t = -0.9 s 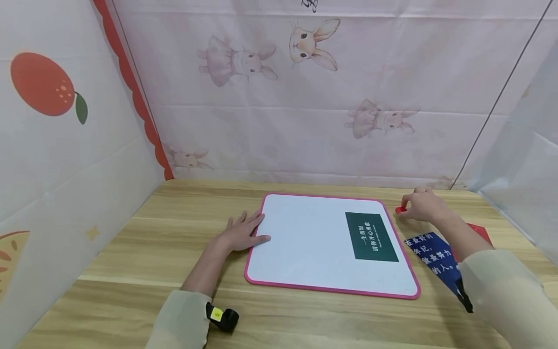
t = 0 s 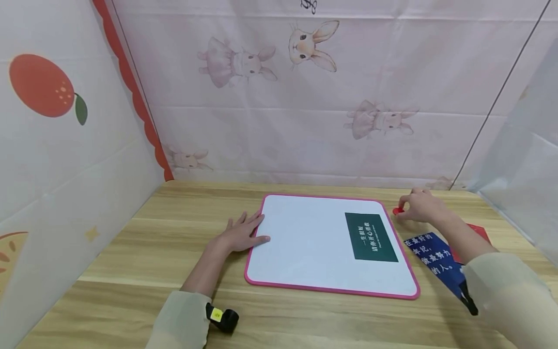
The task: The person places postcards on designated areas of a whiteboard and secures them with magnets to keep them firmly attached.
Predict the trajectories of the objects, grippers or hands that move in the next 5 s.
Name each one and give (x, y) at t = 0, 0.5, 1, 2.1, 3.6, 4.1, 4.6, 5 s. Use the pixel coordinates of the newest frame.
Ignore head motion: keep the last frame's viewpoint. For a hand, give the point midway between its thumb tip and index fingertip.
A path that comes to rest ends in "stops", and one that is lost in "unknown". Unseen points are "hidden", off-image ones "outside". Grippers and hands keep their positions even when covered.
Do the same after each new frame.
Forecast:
red round magnet: (398, 210) (394, 210) (389, 209) (376, 209) (363, 213) stops
right hand: (393, 215) (390, 214) (385, 214) (372, 213) (359, 215) (358, 216) (357, 214) (359, 208)

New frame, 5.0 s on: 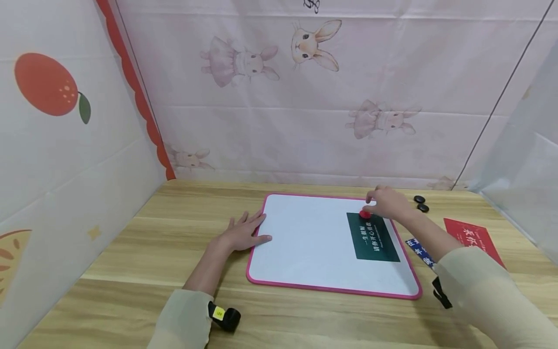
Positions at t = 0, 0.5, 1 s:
right hand: (361, 207) (375, 202) (398, 205)

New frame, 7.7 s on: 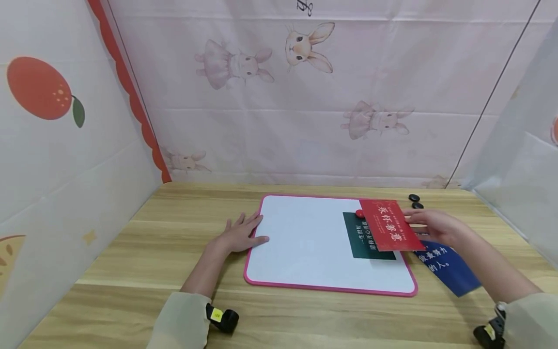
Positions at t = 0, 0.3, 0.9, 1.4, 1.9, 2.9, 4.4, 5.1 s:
red postcard: (391, 225) (384, 225) (375, 225) (366, 223) (356, 225) (341, 225) (328, 233) (324, 233)
right hand: (395, 215) (391, 214) (382, 214) (375, 213) (369, 213) (353, 213) (338, 221) (334, 224)

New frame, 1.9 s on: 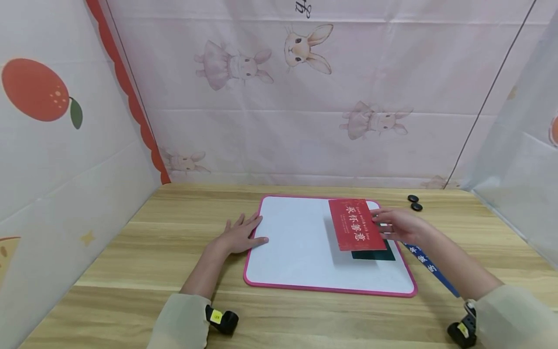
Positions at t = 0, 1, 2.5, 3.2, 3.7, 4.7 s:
red postcard: (356, 225) (341, 225) (327, 233) stops
right hand: (368, 213) (353, 213) (337, 221) (334, 225) stops

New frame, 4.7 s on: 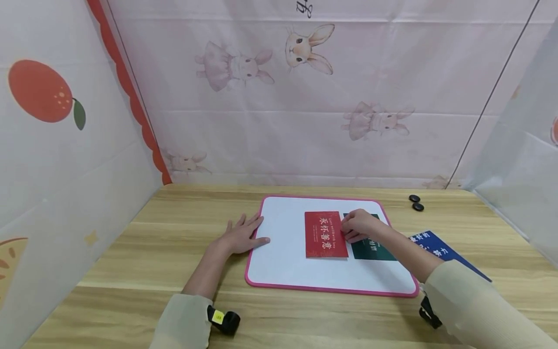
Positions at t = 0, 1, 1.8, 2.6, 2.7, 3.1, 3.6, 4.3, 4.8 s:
right hand: (335, 226) (336, 222) (364, 197) (408, 194) (412, 194) (417, 199) (417, 205) (414, 213) (414, 212)

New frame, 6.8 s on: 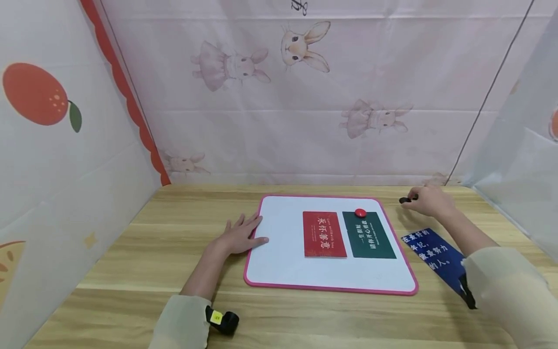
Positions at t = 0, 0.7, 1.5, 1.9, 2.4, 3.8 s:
black round magnet: (405, 200) (401, 201) (390, 202) (384, 203) (377, 204) (359, 205)
right hand: (402, 203) (398, 204) (387, 205) (381, 206) (374, 206) (355, 207)

